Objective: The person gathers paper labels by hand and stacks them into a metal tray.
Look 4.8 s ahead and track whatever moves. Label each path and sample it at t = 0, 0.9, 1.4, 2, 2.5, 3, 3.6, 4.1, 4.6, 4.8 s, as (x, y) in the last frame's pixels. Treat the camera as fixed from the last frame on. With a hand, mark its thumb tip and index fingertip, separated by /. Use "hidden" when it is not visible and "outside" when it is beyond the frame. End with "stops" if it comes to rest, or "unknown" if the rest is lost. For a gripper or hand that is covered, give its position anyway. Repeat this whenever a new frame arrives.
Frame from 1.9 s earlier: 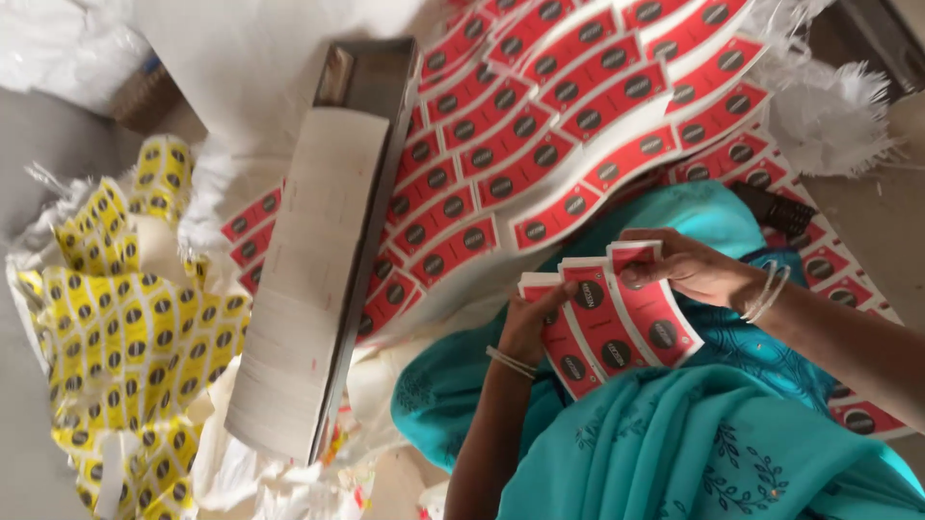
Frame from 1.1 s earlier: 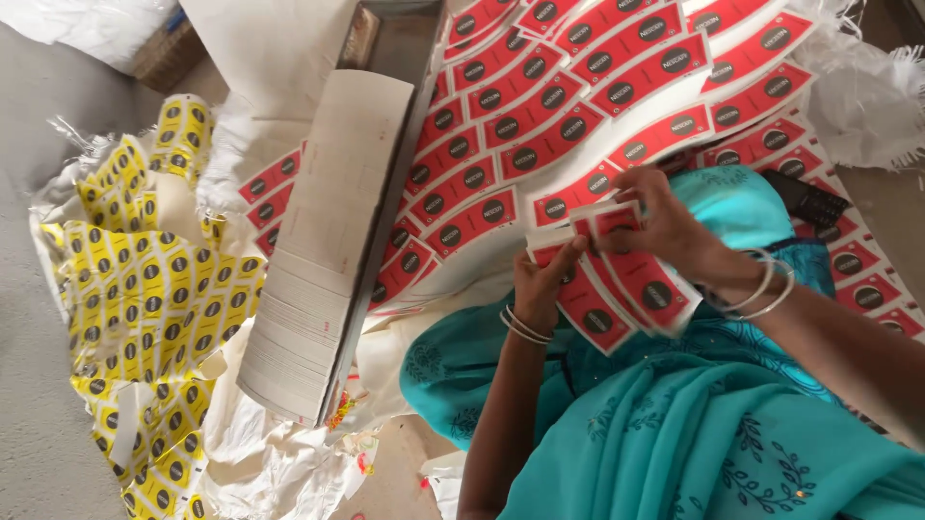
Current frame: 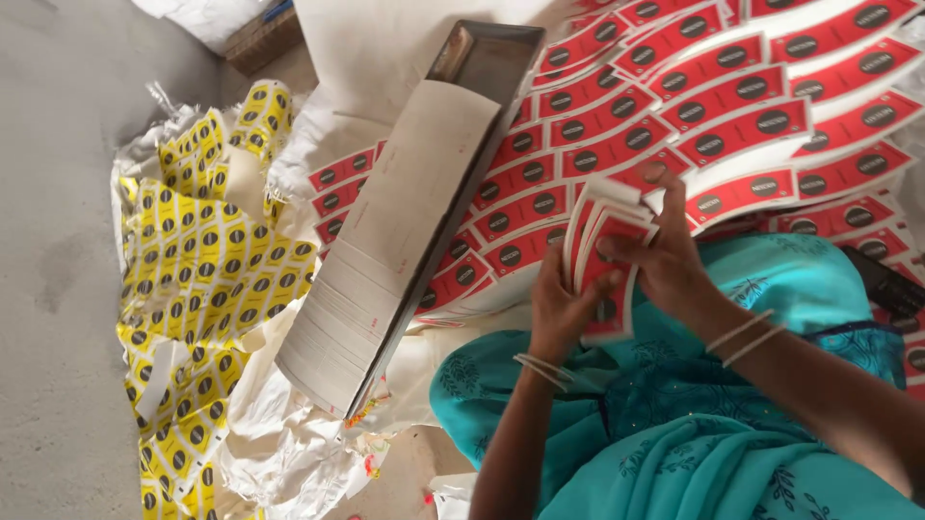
stack of red Nescafe labels: (604, 260) (539, 184) (538, 182) (467, 57) (452, 95) hidden hidden hidden hidden hidden
left hand: (610, 263)/(574, 234) (550, 215)/(491, 163) (556, 198)/(487, 152) (409, 196)/(391, 173) (446, 124)/(435, 100) (441, 112)/(427, 89) (449, 109)/(441, 84) (427, 120)/(421, 98) (498, 65)/(493, 32) (615, 34)/outside
right hand: (599, 248)/(627, 181) (568, 188)/(542, 154) (569, 195)/(562, 164) (495, 77)/(503, 36) (485, 135)/(461, 95) (482, 126)/(453, 90) (483, 117)/(477, 111) (651, 114)/(644, 84) outside outside

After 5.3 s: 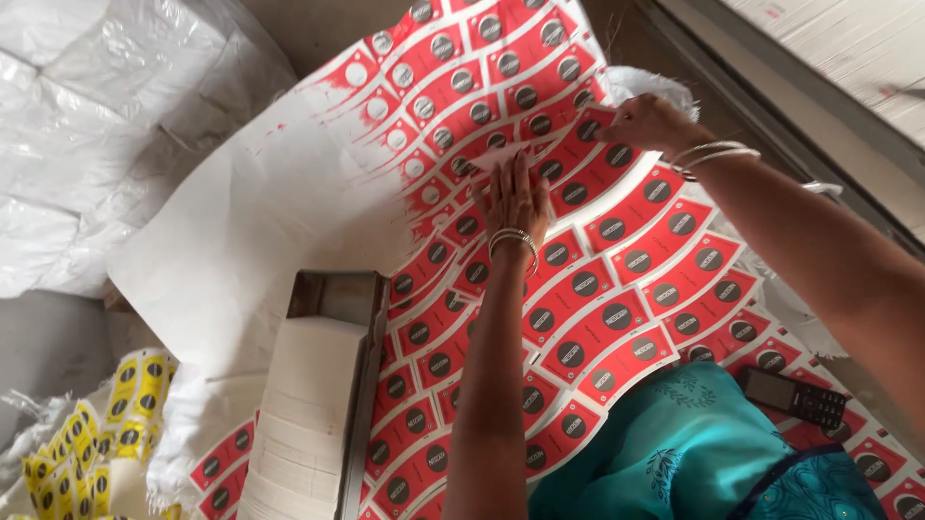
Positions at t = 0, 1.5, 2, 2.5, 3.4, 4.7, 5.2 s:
stack of red Nescafe labels: (581, 159) (575, 131) (570, 146) (531, 105) (716, 359) (678, 438) (638, 392)
left hand: (546, 180)/(522, 150) (534, 163)/(528, 158) (540, 177)/(529, 161) (538, 192)/(538, 169) (706, 354)/(673, 324) (614, 380)/(620, 353) (613, 383)/(609, 365)
right hand: (601, 139)/(621, 131) (562, 105)/(573, 99) (548, 121)/(563, 93) (480, 80)/(507, 64) (731, 332)/(731, 293) (723, 450)/(713, 416) (650, 378)/(640, 328)

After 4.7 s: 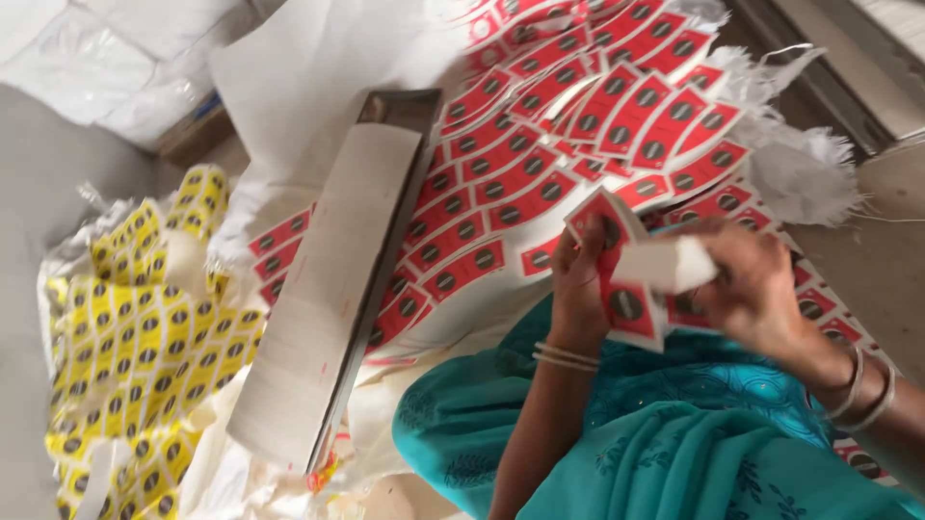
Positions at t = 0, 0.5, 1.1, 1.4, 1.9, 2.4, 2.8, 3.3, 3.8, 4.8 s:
stack of red Nescafe labels: (636, 272) (610, 247) (586, 253) (599, 256) (524, 269) (489, 193) (499, 190) (509, 191) (497, 203) (400, 117)
left hand: (586, 223)/(597, 206) (587, 234)/(587, 225) (543, 221)/(552, 216) (546, 220)/(570, 218) (499, 262)/(512, 239) (417, 240)/(443, 210) (510, 221)/(460, 171) (510, 232)/(460, 173) (497, 231)/(441, 189) (396, 146)/(386, 127)
right hand: (673, 277)/(667, 240) (622, 230)/(622, 193) (609, 258)/(613, 223) (647, 269)/(644, 233) (546, 290)/(526, 230) (542, 214)/(503, 166) (528, 200)/(491, 159) (552, 196)/(520, 156) (542, 206)/(511, 169) (425, 137)/(429, 104)

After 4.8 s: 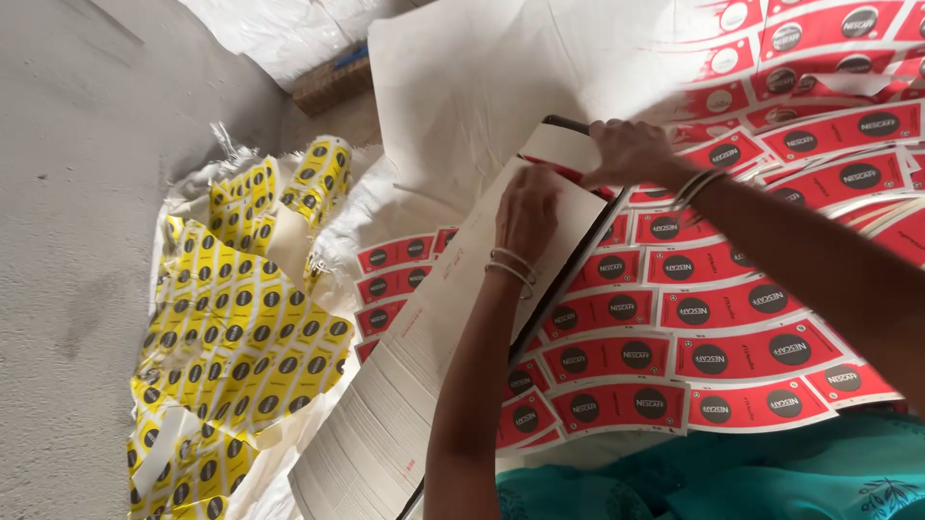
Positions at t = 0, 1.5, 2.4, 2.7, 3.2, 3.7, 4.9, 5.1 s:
left hand: (557, 189)/(553, 163) (859, 236)/(827, 207) (907, 355)/(890, 315) outside/(896, 357) (887, 459)/(877, 391) (782, 404)/(765, 368) (782, 337)/(811, 336) (686, 326)/(726, 313)
right hand: (588, 186)/(601, 146) outside outside outside outside outside outside outside

